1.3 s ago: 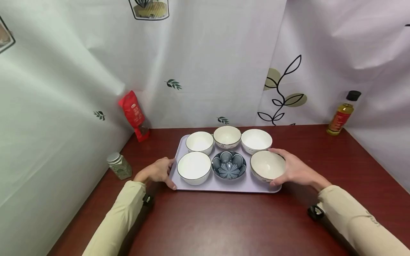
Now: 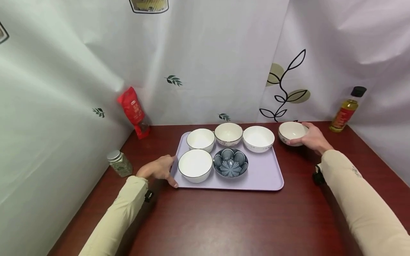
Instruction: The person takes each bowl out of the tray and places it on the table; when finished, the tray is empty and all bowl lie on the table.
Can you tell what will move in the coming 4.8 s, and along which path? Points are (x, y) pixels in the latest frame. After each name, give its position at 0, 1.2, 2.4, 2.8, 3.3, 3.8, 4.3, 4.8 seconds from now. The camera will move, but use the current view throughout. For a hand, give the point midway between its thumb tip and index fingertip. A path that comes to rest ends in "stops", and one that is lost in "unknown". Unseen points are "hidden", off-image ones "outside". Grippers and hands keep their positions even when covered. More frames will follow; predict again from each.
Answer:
white bowl with thin rim: (259, 139) (259, 139) (257, 139) (257, 139) (260, 135) (288, 135) (320, 130) (331, 129)
right hand: (296, 132) (276, 131) (257, 136) (257, 137) (261, 134) (288, 132) (322, 127) (336, 126)

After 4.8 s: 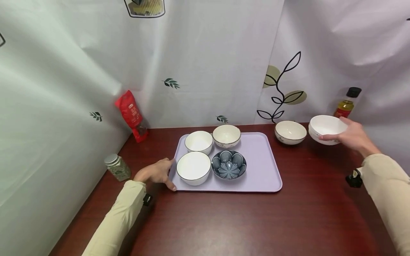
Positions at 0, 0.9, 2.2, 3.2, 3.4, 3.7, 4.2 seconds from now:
dark blue flower-patterned bowl: (229, 166) (229, 166) (229, 166) (228, 165) (228, 165) (227, 165) (240, 161)
right hand: (333, 126) (326, 135) (288, 125) (229, 165) (227, 164) (227, 165) (239, 162)

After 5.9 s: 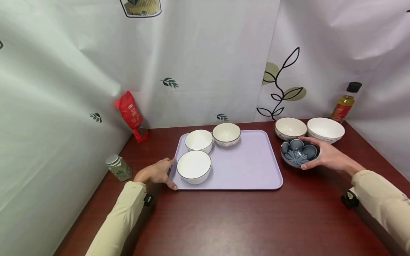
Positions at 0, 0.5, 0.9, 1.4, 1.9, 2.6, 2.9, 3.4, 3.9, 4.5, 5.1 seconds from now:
cream bowl with floral pattern: (226, 134) (226, 134) (226, 134) (226, 134) (226, 134) (224, 134) (225, 134) (232, 133) (262, 130) (315, 134) (344, 145)
right hand: (300, 152) (299, 149) (301, 149) (277, 131) (231, 131) (224, 133) (225, 134) (232, 132) (261, 128) (317, 131) (344, 142)

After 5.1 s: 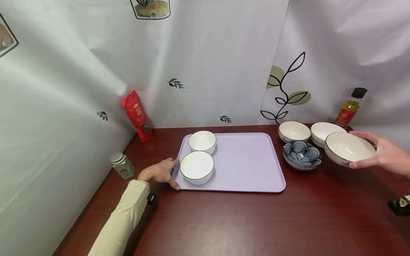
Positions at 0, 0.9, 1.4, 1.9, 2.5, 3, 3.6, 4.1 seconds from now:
cream bowl with floral pattern: (349, 149) (343, 159) stops
right hand: (348, 147) (345, 158) (344, 155) unknown

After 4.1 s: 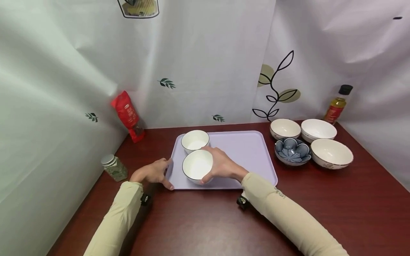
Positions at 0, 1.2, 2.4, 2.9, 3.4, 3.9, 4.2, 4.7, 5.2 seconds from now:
white bowl with black rim: (198, 166) (291, 181) (306, 184) stops
right hand: (197, 167) (292, 180) (309, 182) (308, 169) (242, 144) (206, 140) (197, 142) stops

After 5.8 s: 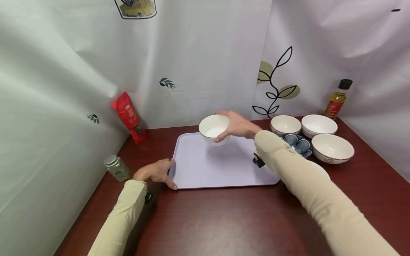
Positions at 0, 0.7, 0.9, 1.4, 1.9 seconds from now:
white bowl with black rim: (214, 129) (264, 138) (288, 144) (345, 157) (360, 176)
right hand: (213, 127) (263, 138) (287, 144) (348, 154) (364, 172)

